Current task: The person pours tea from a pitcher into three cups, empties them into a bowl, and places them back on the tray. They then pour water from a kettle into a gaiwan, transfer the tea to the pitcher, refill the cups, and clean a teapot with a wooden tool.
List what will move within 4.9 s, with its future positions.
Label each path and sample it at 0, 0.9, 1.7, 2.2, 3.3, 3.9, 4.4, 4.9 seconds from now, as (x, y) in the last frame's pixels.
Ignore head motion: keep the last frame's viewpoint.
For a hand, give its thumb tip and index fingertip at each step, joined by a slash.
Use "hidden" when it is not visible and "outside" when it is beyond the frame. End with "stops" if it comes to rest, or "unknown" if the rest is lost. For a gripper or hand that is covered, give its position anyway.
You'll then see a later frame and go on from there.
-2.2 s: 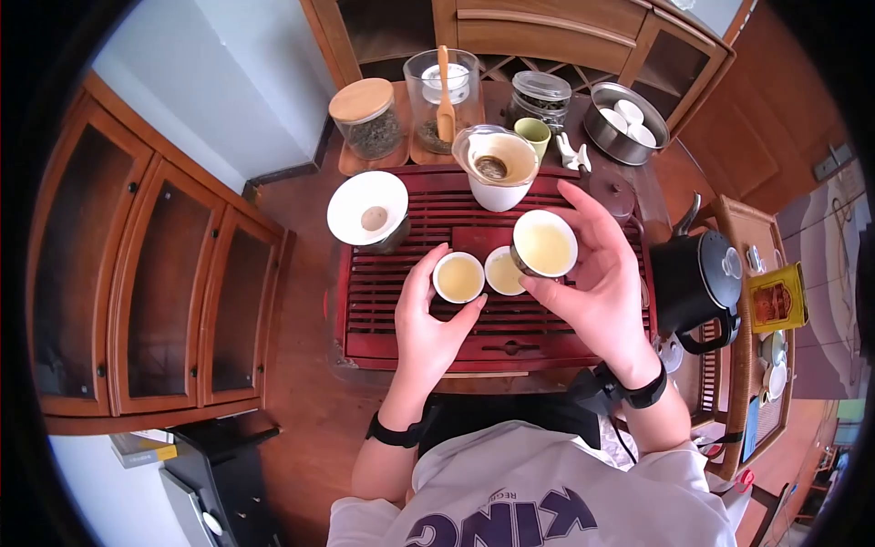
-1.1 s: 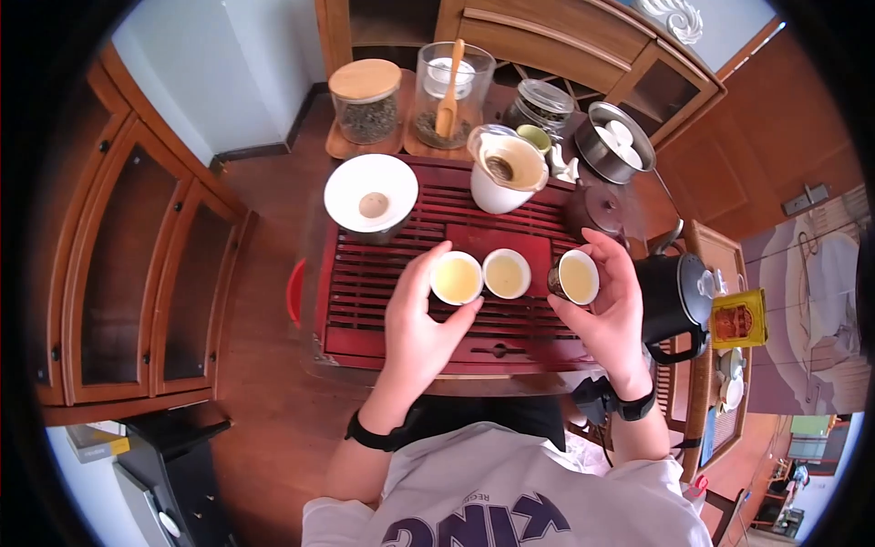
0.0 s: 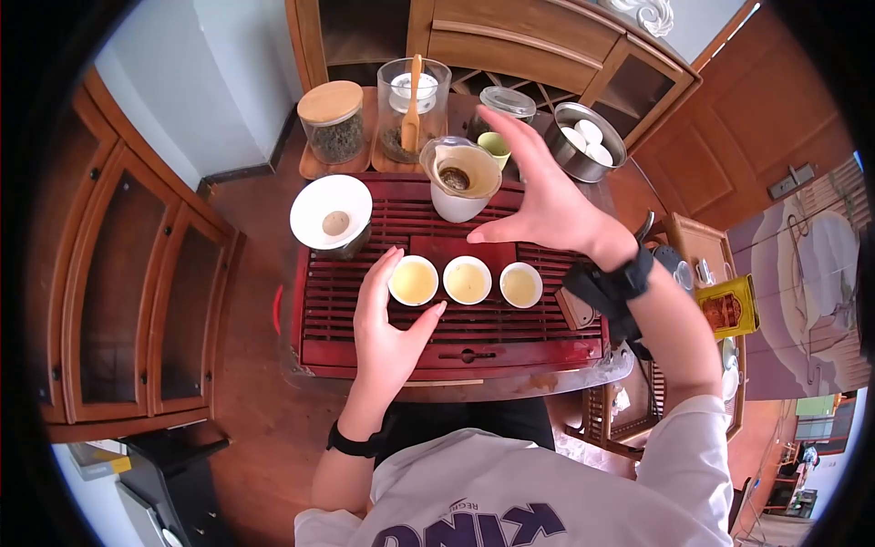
tea pitcher with strainer: (461, 178) (460, 177) (434, 154) (365, 177) (366, 144) (369, 148) (430, 186) (432, 191)
left hand: (427, 304)/(396, 250) (418, 310)/(395, 260) (365, 260)/(269, 218) (371, 241)/(284, 199) (364, 242)/(291, 200) (365, 240)/(294, 201) (365, 240)/(298, 199) (365, 247)/(293, 199)
right hand: (474, 235)/(477, 107) (446, 199)/(468, 137) (428, 180)/(399, 110) (383, 202)/(310, 166) (387, 147)/(293, 144) (374, 163)/(304, 146) (423, 211)/(398, 134) (436, 230)/(438, 128)

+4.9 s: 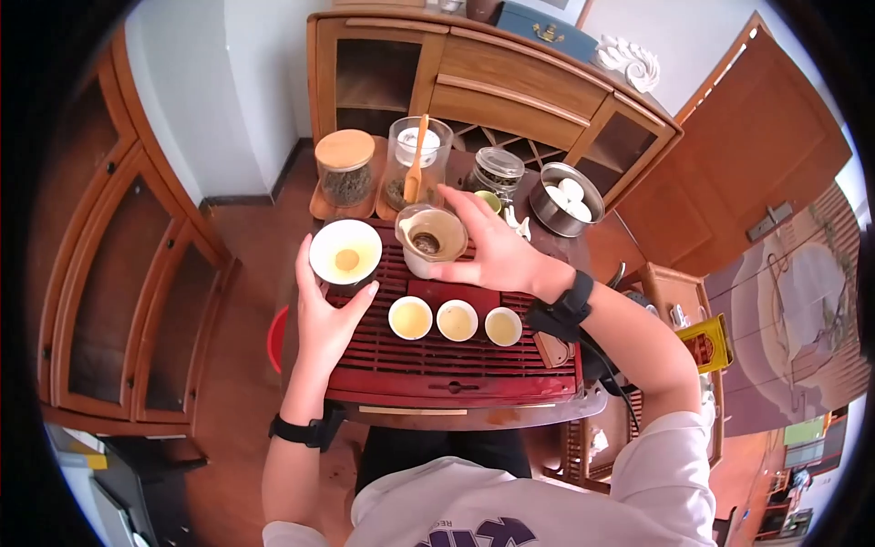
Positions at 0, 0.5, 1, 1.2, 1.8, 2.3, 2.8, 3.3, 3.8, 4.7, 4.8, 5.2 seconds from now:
stainless steel bowl: (566, 200) (566, 200) (563, 198) (564, 198) (568, 183) (607, 277) (553, 430) (520, 438) (518, 436) (505, 439) stops
white porcelain cup: hidden hidden hidden hidden (560, 177) (611, 247) (545, 401) (508, 411) (509, 408) (490, 418) (489, 418) (505, 419)
white porcelain cup: hidden hidden hidden hidden (578, 171) (640, 289) (583, 427) (548, 432) (544, 435) (509, 418) (508, 418) (529, 417)
white porcelain cup: hidden hidden hidden hidden hidden (604, 296) (546, 466) (514, 471) stops
left hand: (371, 285)/(311, 235) (365, 334)/(297, 290) (363, 335)/(304, 289) (364, 337)/(304, 290) (363, 333)/(310, 285) (350, 359)/(319, 327) (522, 475)/(482, 377) (485, 479)/(455, 396) (486, 474)/(456, 390) (484, 471)/(457, 393) stops
right hand: (434, 274)/(441, 187) (589, 197)/(593, 198) (575, 217)/(575, 216) (565, 213)/(566, 212) (570, 208)/(573, 201) (644, 344)/(658, 339) (600, 480)/(606, 476) (563, 480)/(578, 463) (549, 451)/(528, 408) (505, 434)/(505, 394) (506, 435)/(501, 398) (524, 433)/(509, 398)

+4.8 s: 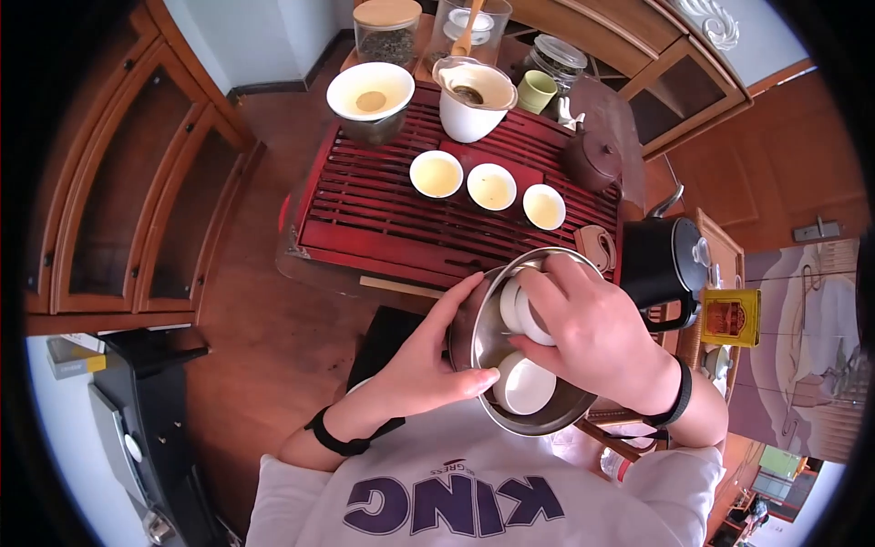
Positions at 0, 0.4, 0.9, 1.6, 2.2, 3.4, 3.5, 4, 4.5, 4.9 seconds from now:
stainless steel bowl: (526, 342) (526, 336) (521, 347) (341, 335) (301, 317) (341, 308) (351, 307) (380, 308) (221, 285) (205, 240)
white porcelain cup: (515, 305) (536, 306) (622, 279) (470, 265) (416, 240) (429, 239) stops
white porcelain cup: (537, 313) (564, 314) (650, 291) (483, 274) (427, 244) (488, 251) stops
white porcelain cup: (524, 383) (526, 381) (510, 390) (355, 398) (319, 380) (358, 367) (368, 366) (388, 361) (586, 267) (570, 279)
left hand: (493, 375)/(477, 272) (491, 372)/(475, 270) (469, 387)/(456, 277) (232, 411)/(269, 352) (206, 393)/(235, 341) (237, 384)/(263, 317) (241, 381)/(273, 321) (308, 394)/(284, 291) (189, 385)/(163, 339) (188, 274)/(175, 255)
right hand: (529, 336)/(533, 284) (553, 338)/(547, 283) (618, 307)/(638, 248) (488, 289)/(503, 261) (418, 269)/(443, 234) (482, 288)/(498, 265) (508, 305)/(518, 296) (406, 402)/(385, 343) (583, 278)/(596, 229) (562, 285)/(584, 242)

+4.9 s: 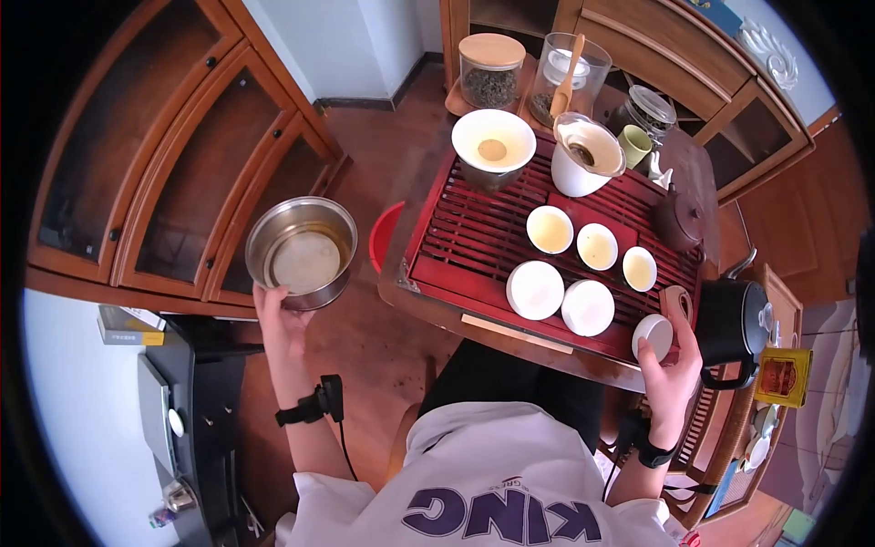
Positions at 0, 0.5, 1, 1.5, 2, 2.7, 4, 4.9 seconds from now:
stainless steel bowl: (302, 253) (364, 236) (367, 218) (343, 199) (338, 236) (421, 271) (421, 264) (437, 265)
white porcelain cup: (652, 338) (647, 335) (646, 334) (645, 334) (644, 332) (650, 321) (630, 323) (630, 323)
left hand: (283, 285)/(266, 262) (361, 251)/(330, 226) (378, 254)/(343, 204) (354, 240)/(304, 200) (274, 289)/(287, 258) (353, 319)/(357, 280) (328, 305)/(345, 269) (340, 279)/(326, 237)
right hand: (645, 342)/(668, 303) (634, 340)/(660, 309) (632, 339)/(660, 309) (630, 340)/(659, 309) (625, 331)/(660, 306) (617, 324)/(671, 297) (594, 333)/(650, 298) (593, 333)/(653, 296)

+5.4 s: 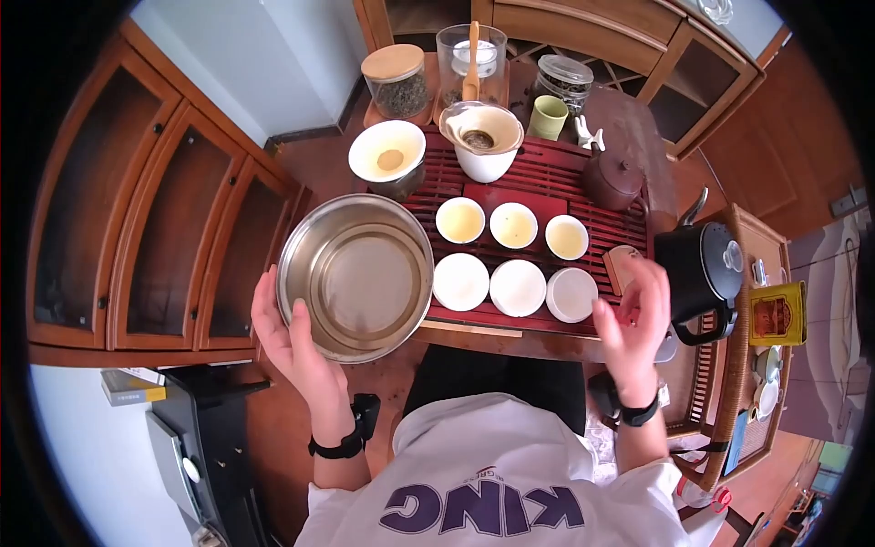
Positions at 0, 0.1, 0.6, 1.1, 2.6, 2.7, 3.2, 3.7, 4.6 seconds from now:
tea pitcher with strainer: (483, 141) (483, 141) (483, 141) (477, 141) (527, 153) (526, 202) (483, 260) (491, 264) (537, 273)
left hand: (295, 300)/(265, 272) (294, 301)/(264, 274) (289, 305)/(255, 273) (306, 310)/(260, 275) stops
right hand: (587, 302)/(622, 255) (599, 271)/(627, 216) (478, 183)/(462, 96) (473, 166)/(457, 96) (544, 186)/(491, 100) (555, 238)/(487, 153) (514, 271)/(464, 221) (516, 273)/(469, 229) (564, 287)/(504, 241)

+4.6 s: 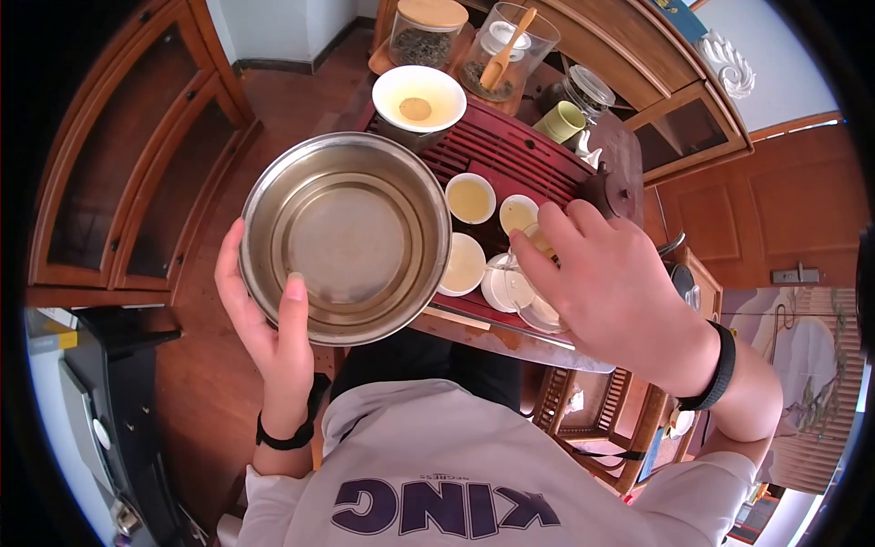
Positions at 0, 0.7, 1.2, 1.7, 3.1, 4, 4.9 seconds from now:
tea pitcher with strainer: (554, 276) (612, 302) (531, 275) (598, 292) (592, 294) (542, 126) (554, 134)
right hand: (575, 296)/(534, 237) (621, 318)/(607, 273) (554, 277)/(526, 235) (618, 307)/(595, 269) (609, 307)/(594, 295) (530, 153)/(534, 84) (558, 226)/(575, 191)

